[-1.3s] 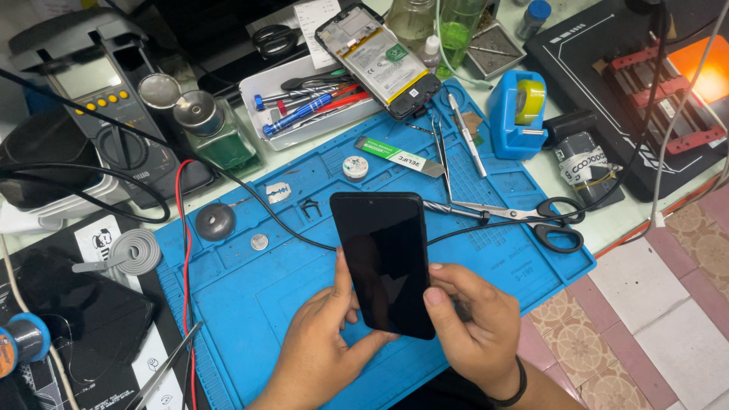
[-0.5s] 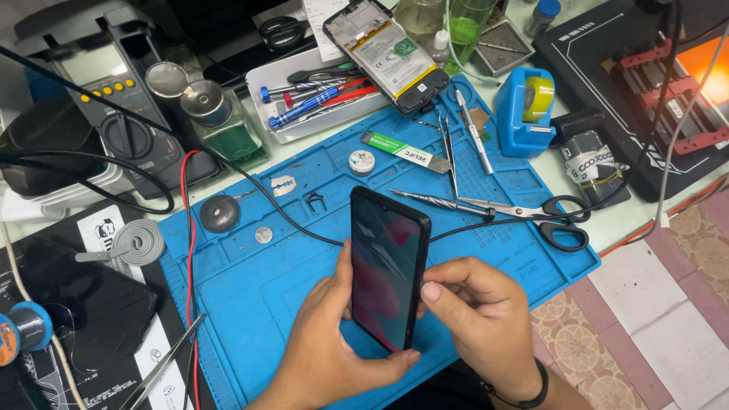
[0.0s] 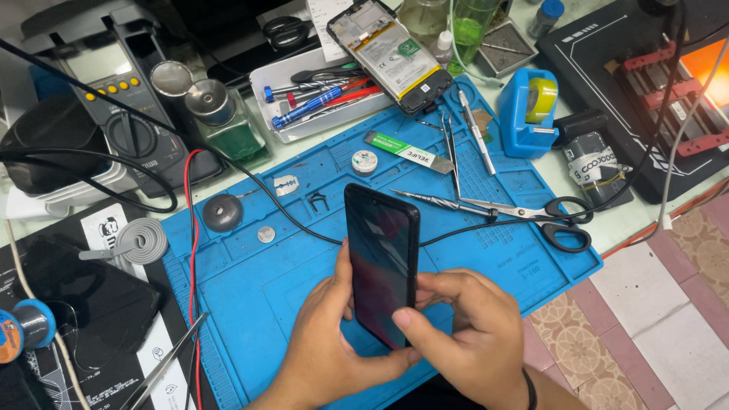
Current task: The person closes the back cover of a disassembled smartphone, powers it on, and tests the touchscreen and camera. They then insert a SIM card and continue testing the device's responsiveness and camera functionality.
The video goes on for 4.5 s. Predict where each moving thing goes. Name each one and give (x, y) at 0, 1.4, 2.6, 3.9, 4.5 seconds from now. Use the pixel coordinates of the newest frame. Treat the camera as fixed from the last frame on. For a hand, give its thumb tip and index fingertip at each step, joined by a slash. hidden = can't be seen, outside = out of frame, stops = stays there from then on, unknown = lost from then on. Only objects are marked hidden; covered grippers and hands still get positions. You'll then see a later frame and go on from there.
black assembled smartphone: (382, 266) (406, 259) (454, 266) (446, 276) (443, 275)
left hand: (417, 354)/(352, 233) (425, 342)/(348, 237) (433, 361)/(377, 253) stops
right hand: (403, 316)/(418, 280) (451, 268)/(432, 265) (511, 247)/(425, 246) (498, 253)/(411, 261) (494, 254)/(410, 259)

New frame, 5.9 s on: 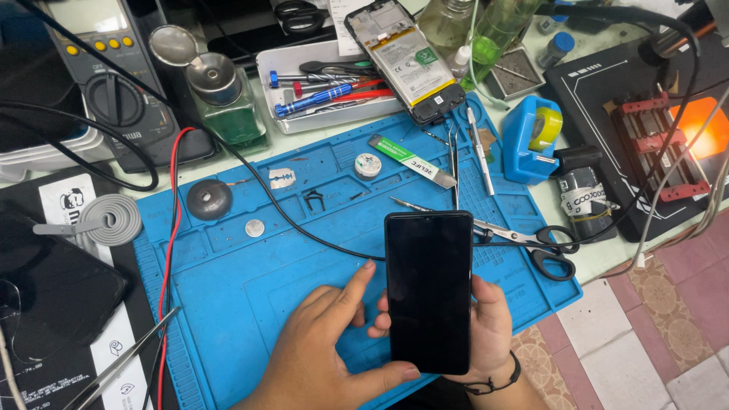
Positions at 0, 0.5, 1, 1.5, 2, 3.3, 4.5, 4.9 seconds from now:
black assembled smartphone: (429, 292) (432, 293) (438, 291) (446, 260) (437, 274) (334, 312) (344, 312) (327, 243)
left hand: (408, 379)/(366, 264) (408, 381)/(366, 265) (416, 379)/(374, 261) (411, 370)/(374, 256) outside/(309, 354) (335, 356)/(333, 308) (349, 366)/(344, 314) (344, 363)/(346, 325)
right hand: (481, 275)/(396, 274) (485, 277)/(398, 275) (490, 275)/(410, 277) (489, 231)/(418, 240) (469, 243)/(410, 233) (382, 330)/(385, 279) (349, 389)/(382, 268) (347, 310)/(371, 189)

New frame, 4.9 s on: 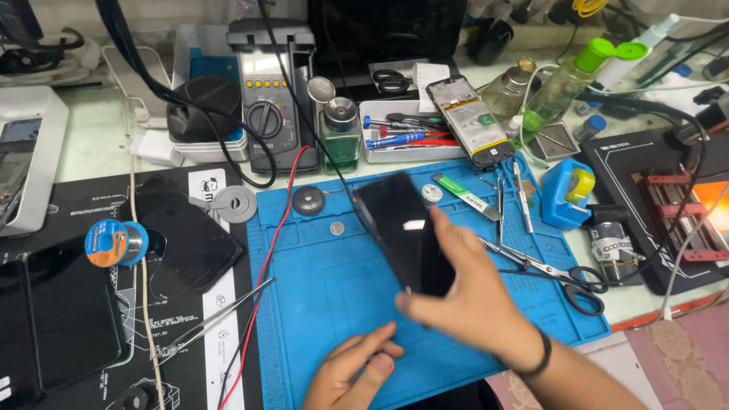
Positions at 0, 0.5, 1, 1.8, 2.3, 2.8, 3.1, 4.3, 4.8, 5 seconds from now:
black assembled smartphone: (408, 237) (382, 118) (392, 131) stops
opened smartphone with exposed battery: (469, 121) (469, 121) (469, 121) (460, 107) (457, 112) (490, 76) (521, 66) (396, 340) (405, 342) (402, 341)
left hand: (386, 361)/(390, 330) (391, 371)/(386, 343) (396, 373)/(391, 343) (391, 376)/(387, 344) (406, 383)/(401, 348) (409, 383)/(404, 350) (407, 380)/(402, 347) (377, 398)/(339, 313) (373, 400)/(334, 320) (370, 401)/(333, 322)
right hand: (404, 304)/(436, 209) (366, 159)/(411, 122) (447, 146)/(483, 90) (438, 147)/(483, 119) (442, 143)/(481, 118) (465, 96)/(507, 44) (506, 66)/(512, 37) (438, 368)/(431, 293) (453, 381)/(440, 306) (467, 394)/(453, 313)

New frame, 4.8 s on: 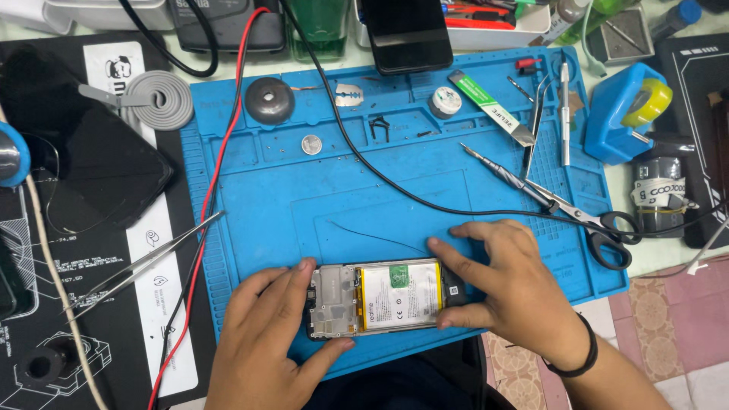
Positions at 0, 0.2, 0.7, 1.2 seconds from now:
right hand: (440, 328)/(434, 248) (454, 345)/(450, 257) (450, 331)/(445, 261) (456, 312)/(447, 257)

